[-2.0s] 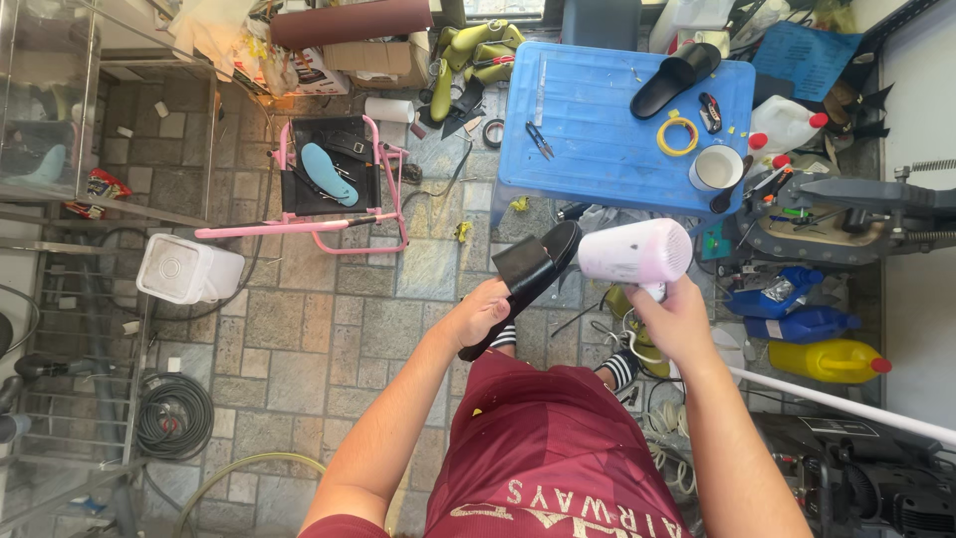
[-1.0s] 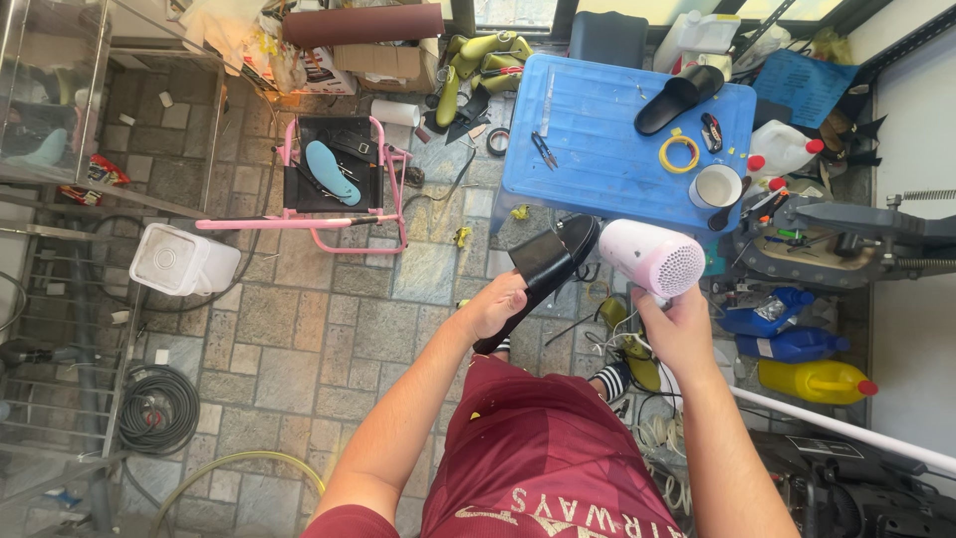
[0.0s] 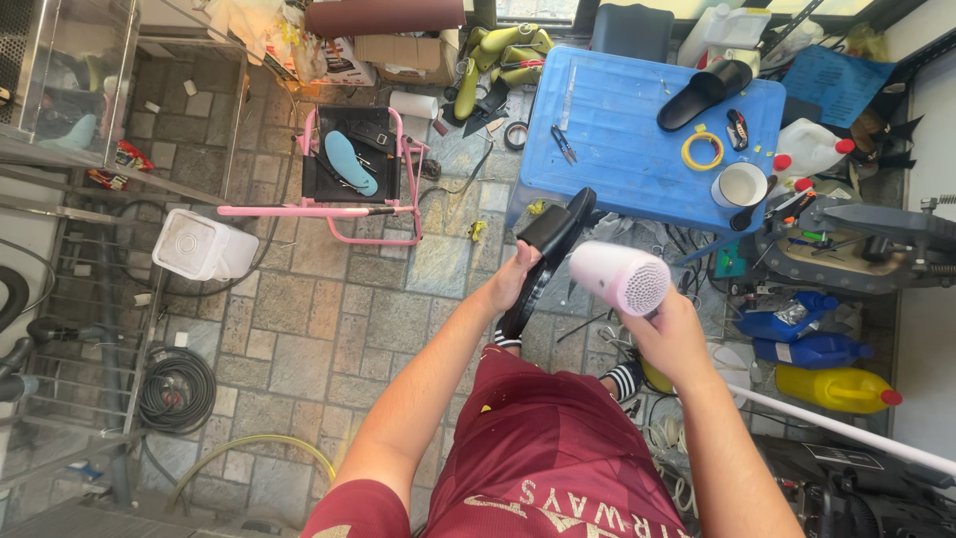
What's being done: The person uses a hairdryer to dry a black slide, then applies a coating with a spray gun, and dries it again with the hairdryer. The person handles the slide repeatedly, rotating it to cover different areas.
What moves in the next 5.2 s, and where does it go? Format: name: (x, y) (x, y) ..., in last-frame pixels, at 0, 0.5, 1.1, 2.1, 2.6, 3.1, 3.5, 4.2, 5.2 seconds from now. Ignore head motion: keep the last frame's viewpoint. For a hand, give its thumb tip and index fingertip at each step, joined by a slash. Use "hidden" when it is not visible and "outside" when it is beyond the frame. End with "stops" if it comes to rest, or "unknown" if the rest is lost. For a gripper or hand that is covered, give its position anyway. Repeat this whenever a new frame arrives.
black slide sandal: (548, 260) (549, 243) (550, 234) (547, 230) (548, 229) (547, 231) (547, 229) (537, 216) (523, 198)
pink and white hairdryer: (621, 279) (613, 281) (609, 277) (616, 268) (605, 274) (602, 270) (606, 268) (594, 292) (667, 280)
left hand: (516, 245)/(557, 256) (529, 229)/(567, 238) (541, 222)/(563, 233) (501, 193)/(558, 194) (531, 204)/(567, 218) (531, 205)/(558, 218) (523, 196)/(576, 220) (493, 197)/(538, 191) (450, 195)/(505, 163)
right hand: (624, 309)/(630, 281) (621, 310)/(626, 276) (613, 304)/(616, 272) (610, 296)/(605, 272) (608, 298)/(611, 264) (604, 292)/(607, 261) (609, 288)/(615, 256) (607, 313)/(609, 280) (641, 300)/(648, 281)

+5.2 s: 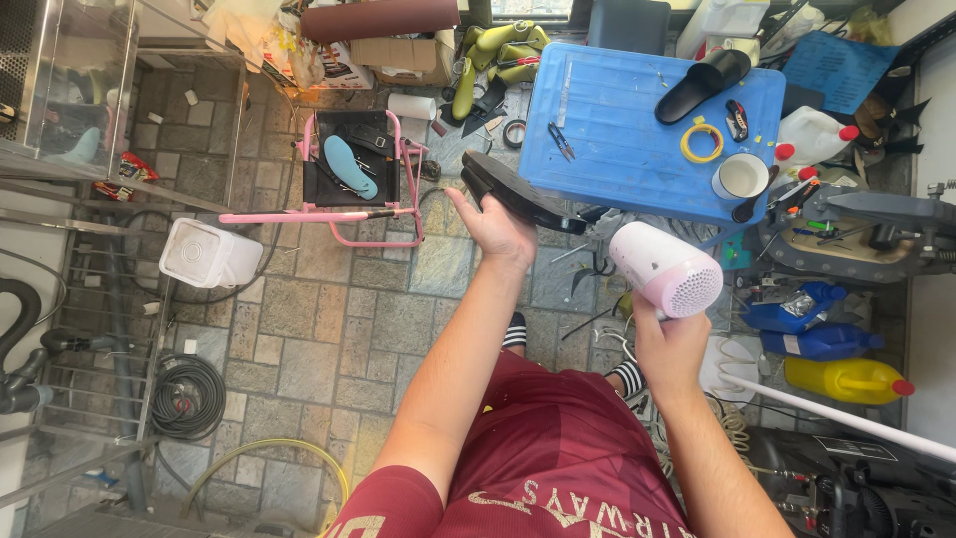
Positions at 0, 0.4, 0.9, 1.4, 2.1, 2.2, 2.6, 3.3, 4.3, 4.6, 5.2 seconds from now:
black slide sandal: (520, 194) (509, 191) (509, 197) (536, 189) (535, 179) (536, 177) (537, 178) (554, 185) (551, 181) (555, 181) (548, 189)
pink and white hairdryer: (666, 271) (624, 260) (662, 253) (659, 269) (640, 274) (638, 272) (626, 276) (687, 252) (614, 257) (644, 238) (686, 215)
left hand: (447, 194)/(501, 159) (455, 191)/(488, 158) (447, 196)/(485, 165) (450, 195)/(525, 166) (452, 192)/(519, 156) (452, 192)/(520, 156) (454, 189)/(523, 157) (462, 200)/(550, 167) (452, 200)/(541, 169) stops
right hand: (641, 291)/(647, 272) (601, 284)/(605, 270) (633, 274)/(639, 267) (625, 288)/(631, 272) (609, 295)/(609, 288) (614, 299)/(616, 286) (603, 306)/(599, 297) (657, 280)/(657, 262) (600, 292)/(601, 265) (619, 268)/(637, 244) (654, 244)/(680, 220)

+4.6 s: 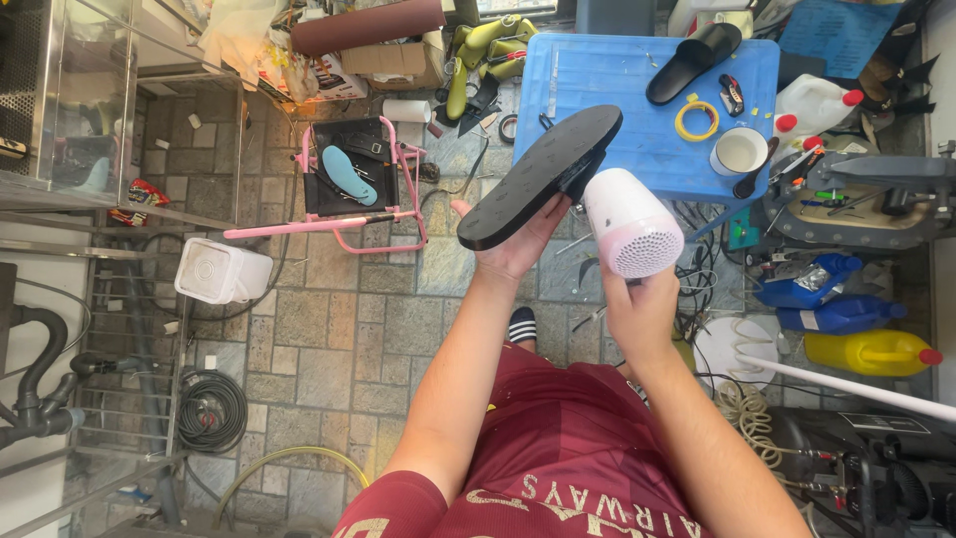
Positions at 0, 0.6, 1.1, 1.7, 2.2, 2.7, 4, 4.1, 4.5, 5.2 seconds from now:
black slide sandal: (541, 175) (535, 183) (537, 182) (546, 183) (554, 187) (558, 191) (584, 196) (578, 206) (543, 242) (556, 242)
pink and white hairdryer: (632, 226) (675, 199) (605, 255) (581, 273) (680, 222) (714, 243) (772, 237) (764, 235) (713, 210) (717, 227)
left hand: (446, 206)/(534, 168) (440, 204)/(526, 170) (436, 198)/(522, 182) (450, 199)/(542, 170) (451, 191)/(551, 169) (448, 204)/(546, 176) (564, 274)/(601, 195) (554, 269)/(593, 208) (494, 219)/(560, 226) (559, 316)/(585, 254)
right hand: (609, 258)/(625, 233) (644, 232)/(669, 205) (598, 289)/(604, 247) (569, 304)/(564, 281) (648, 248)/(667, 225) (672, 267)/(676, 252) (746, 273)/(745, 251) (745, 271)/(743, 252) (697, 242)/(705, 226) (687, 252)/(699, 228)

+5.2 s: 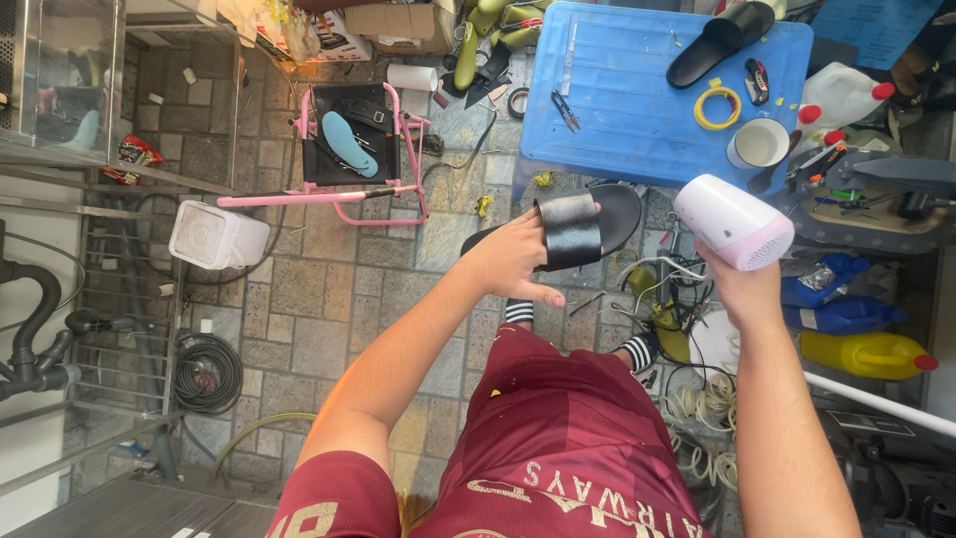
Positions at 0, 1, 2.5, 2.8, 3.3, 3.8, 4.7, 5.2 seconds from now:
black slide sandal: (565, 232) (564, 252) (556, 265) (562, 269) (557, 265) (559, 253) (557, 223) (563, 231)
pink and white hairdryer: (733, 224) (723, 211) (689, 238) (673, 248) (717, 224) (695, 220) (581, 294) (616, 261)
left hand: (563, 309)/(595, 246) (508, 229)/(584, 236) (482, 220)/(569, 238) (494, 225)/(579, 244) (508, 227)/(588, 246) (518, 212)/(583, 231) (516, 199)/(573, 199) (520, 201)/(580, 206)
right hand: (700, 248)/(715, 224) (707, 242)/(700, 237) (678, 265)/(682, 263) (666, 272)/(665, 273) (697, 257)/(698, 251) (681, 258)/(685, 244) (594, 326)/(590, 290) (624, 296)/(627, 268)

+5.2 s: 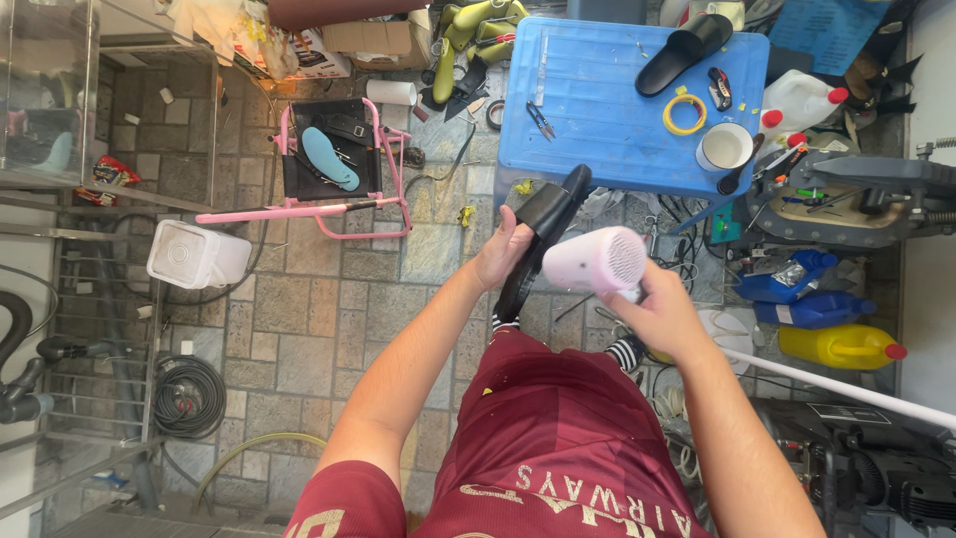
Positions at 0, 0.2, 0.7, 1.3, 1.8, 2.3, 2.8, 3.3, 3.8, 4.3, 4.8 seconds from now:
black slide sandal: (544, 236) (546, 248) (545, 268) (532, 247) (510, 208) (502, 198) (537, 233) (543, 234) (555, 251) (550, 274) (554, 266)
pink and white hairdryer: (596, 263) (640, 236) (707, 211) (701, 219) (632, 253) (575, 300) (625, 267) (597, 282) (672, 226) (708, 225) (716, 243)
left hand: (501, 208)/(559, 212) (493, 208)/(571, 227) (457, 214)/(557, 231) (442, 226)/(535, 213) (424, 219)/(511, 184) (414, 205)/(497, 178) (441, 217)/(528, 198) (486, 236)/(550, 224) (512, 269)/(561, 260) (491, 261)/(556, 264) (453, 238)/(543, 236)
right hand: (605, 296)/(607, 269) (638, 274)/(639, 258) (695, 243)/(691, 245) (668, 244)/(669, 231) (607, 283)/(613, 255) (572, 335)/(566, 302) (620, 306)/(615, 289) (605, 317)/(606, 285) (654, 254)/(679, 226) (697, 259)/(699, 250) (682, 266)/(684, 249)

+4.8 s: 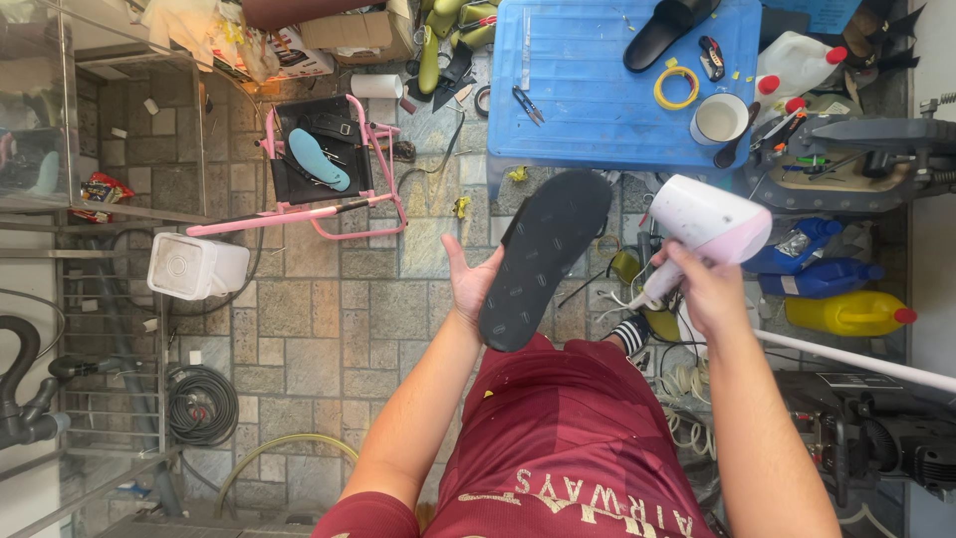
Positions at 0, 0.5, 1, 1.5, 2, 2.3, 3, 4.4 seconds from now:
black slide sandal: (544, 257) (524, 212) (532, 225) (545, 258) (543, 255) (548, 255) (552, 256) (541, 199)
pink and white hairdryer: (710, 223) (615, 310) (670, 240) (688, 178) (644, 226) (701, 184) (693, 181) (649, 282)
left hand: (439, 235)/(531, 227) (428, 217)/(515, 184) (436, 216)/(520, 193) (495, 265)/(546, 254) (518, 269)/(549, 255) (510, 261)/(555, 251) (469, 237)/(548, 235) (556, 243)/(546, 178)
right hand: (675, 248)/(677, 230) (604, 335)/(602, 302) (651, 271)/(661, 234) (672, 213)/(678, 204) (644, 267)/(641, 254) (677, 212)/(705, 188) (678, 215)/(685, 206) (651, 307)/(649, 268)

